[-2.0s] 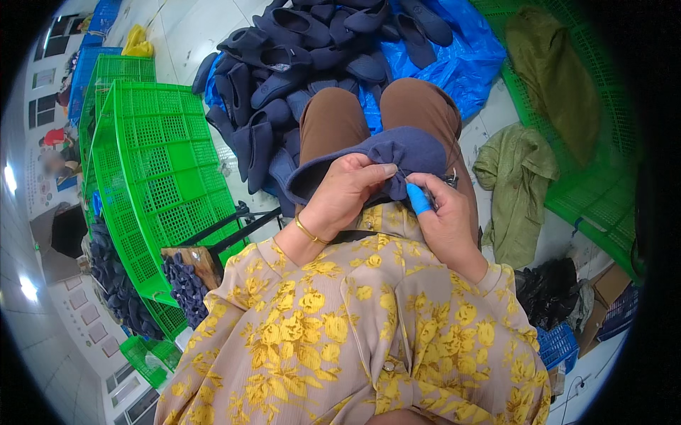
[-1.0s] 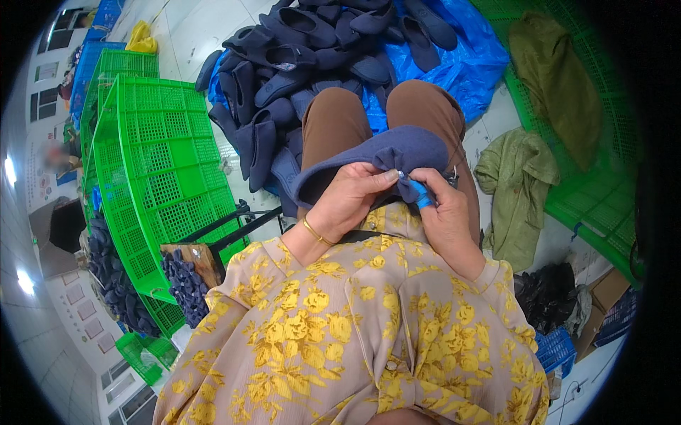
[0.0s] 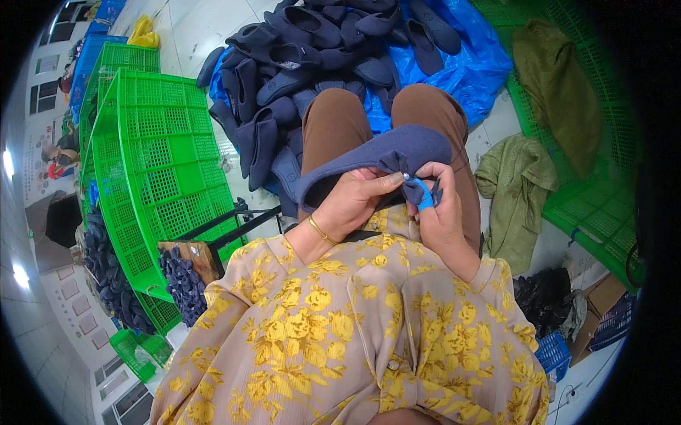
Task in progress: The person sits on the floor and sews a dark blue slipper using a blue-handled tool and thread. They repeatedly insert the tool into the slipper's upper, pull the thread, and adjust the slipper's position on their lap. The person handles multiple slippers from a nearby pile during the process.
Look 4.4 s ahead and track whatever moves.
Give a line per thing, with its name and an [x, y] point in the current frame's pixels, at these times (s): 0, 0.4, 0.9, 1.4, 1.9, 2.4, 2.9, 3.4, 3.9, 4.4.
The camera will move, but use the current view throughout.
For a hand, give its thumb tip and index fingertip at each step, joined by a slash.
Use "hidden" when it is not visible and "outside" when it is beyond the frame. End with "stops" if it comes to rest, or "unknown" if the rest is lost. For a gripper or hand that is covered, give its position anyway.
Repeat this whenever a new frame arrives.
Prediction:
dark blue slipper with bow: [375, 157] [375, 158] [369, 160] [372, 168] [369, 165] [366, 165] [366, 167] [362, 164] stops
black thread snips: [474, 166] [494, 156] [525, 139] [488, 166] [459, 186] [456, 183] [451, 181] [447, 176] [454, 177] [458, 165]
sewing needle with dark thread: [411, 178] [410, 162] [409, 171] [407, 180] [406, 189] [408, 190] [410, 193] [406, 189] [412, 189] [423, 188]
left hand: [398, 175]/[410, 165] [401, 178]/[412, 166] [400, 181]/[396, 181] [400, 187]/[393, 192] [399, 184]/[398, 188] [398, 183]/[399, 188] [401, 189]/[388, 190] [400, 190]/[392, 188] [401, 189]/[395, 188] [403, 184]/[405, 185]
right hand: [418, 189]/[419, 174] [418, 178]/[414, 164] [511, 122]/[505, 113] unknown

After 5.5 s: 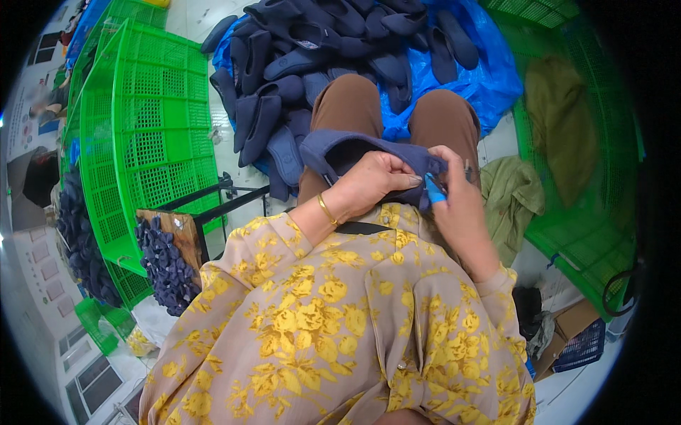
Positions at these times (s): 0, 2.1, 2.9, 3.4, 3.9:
dark blue slipper with bow: [372, 153] [361, 134] [368, 137] stops
black thread snips: [468, 173] hidden [416, 166] hidden hidden
left hand: [416, 181]/[419, 181] [351, 192]/[353, 178] [352, 200]/[355, 189] [353, 200]/[354, 190] [358, 198]/[356, 189]

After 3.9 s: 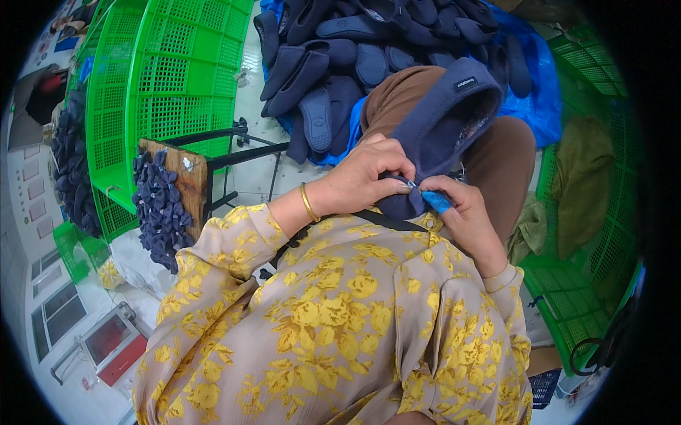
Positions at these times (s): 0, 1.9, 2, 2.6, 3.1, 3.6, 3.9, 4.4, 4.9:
black thread snips: hidden [464, 173] [498, 187] [483, 190] [475, 191] [475, 190] [467, 176] [462, 171] [469, 168]
right hand: [432, 201]/[420, 186] [428, 193]/[419, 183] [473, 168]/[474, 163] unknown

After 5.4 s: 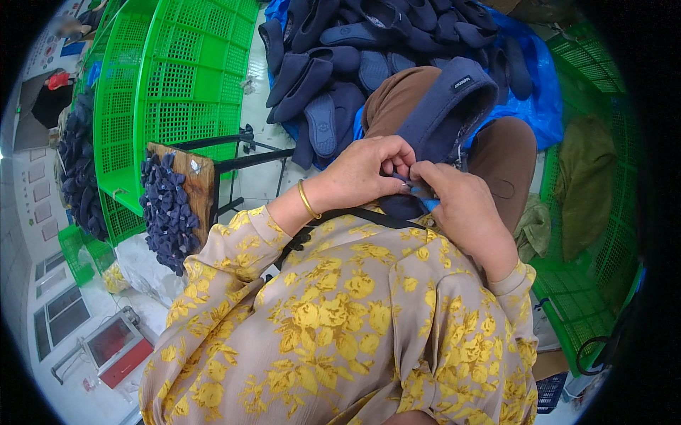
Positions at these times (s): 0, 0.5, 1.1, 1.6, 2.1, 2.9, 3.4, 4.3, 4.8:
black thread snips: [475, 162] [484, 156] [481, 175] [478, 186] [471, 183] [431, 205] [426, 200] hidden hidden
left hand: [402, 188]/[410, 166] [407, 186]/[414, 171] [412, 191]/[414, 177] [411, 192]/[412, 179] [408, 189]/[410, 180] [404, 194]/[403, 184] [403, 196]/[406, 187] [400, 189]/[403, 178] [399, 186]/[403, 179]
right hand: [434, 195]/[419, 174] [458, 142]/[456, 131] [597, 191]/[600, 179] [454, 220]/[439, 190] [440, 215]/[436, 196] [435, 220]/[434, 197] [433, 211]/[429, 189] [415, 199]/[420, 185] [419, 186]/[410, 165]

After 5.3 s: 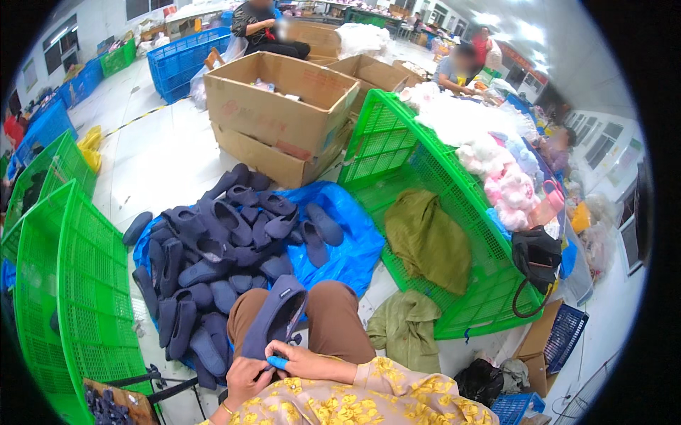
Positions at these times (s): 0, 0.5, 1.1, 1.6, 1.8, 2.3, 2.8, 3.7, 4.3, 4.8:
dark blue slipper with bow: [273, 322] [276, 321] [272, 318] [270, 320] [271, 320] [266, 321] [247, 317] [271, 352] [269, 354] [275, 355]
black thread snips: hidden hidden hidden hidden hidden [295, 324] [324, 311] [465, 321] [403, 327] [332, 326]
left hand: [269, 371]/[265, 366] [275, 364]/[270, 357] [274, 362]/[271, 356] [275, 363]/[272, 355] [274, 364]/[270, 357] [259, 357]/[260, 342] [260, 348]/[256, 339] [275, 327]/[266, 335] [271, 321]/[274, 320] [284, 321]/[280, 324]
right hand: [269, 361]/[269, 360] [278, 353]/[277, 350] [268, 347]/[268, 347] [273, 351]/[273, 347] [274, 353]/[270, 350] [276, 327]/[273, 327] [306, 317]/[302, 312] [466, 308]/[463, 302] [299, 354]/[300, 355] [315, 347]/[312, 339]

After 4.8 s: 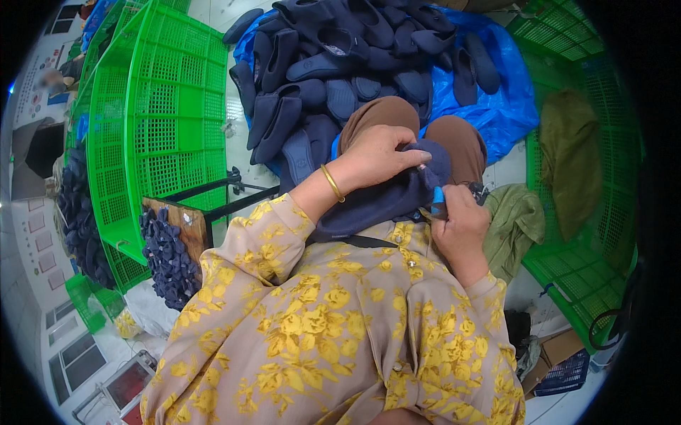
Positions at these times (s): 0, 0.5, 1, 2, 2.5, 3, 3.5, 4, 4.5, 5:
dark blue slipper with bow: [387, 195] [386, 197] [388, 204] [407, 196] [409, 200] [407, 198] [402, 202] stops
black thread snips: [476, 193] [465, 216] [470, 226] [474, 232] [475, 244] [526, 258] [456, 219] [462, 212] [466, 207] [463, 202]
sewing needle with dark thread: hidden [429, 219] [433, 225] [443, 233] [446, 242] [439, 222] [429, 200] [428, 201] [428, 198] [428, 192]
left hand: [419, 155]/[410, 156] [420, 176]/[412, 168] [415, 189]/[407, 177] [410, 205]/[428, 196] [413, 208]/[425, 199] [429, 191]/[428, 179] [427, 179]/[421, 177] [425, 179]/[420, 176] [423, 176]/[423, 172] [425, 175]/[425, 169]
right hand: [442, 208]/[445, 197] [434, 239]/[441, 233] [440, 247]/[447, 243] [450, 246]/[454, 250] [454, 255]/[457, 260] [515, 249]/[517, 241] [435, 217]/[428, 212] [436, 214]/[430, 204] [436, 210]/[432, 196] [431, 203]/[432, 195]

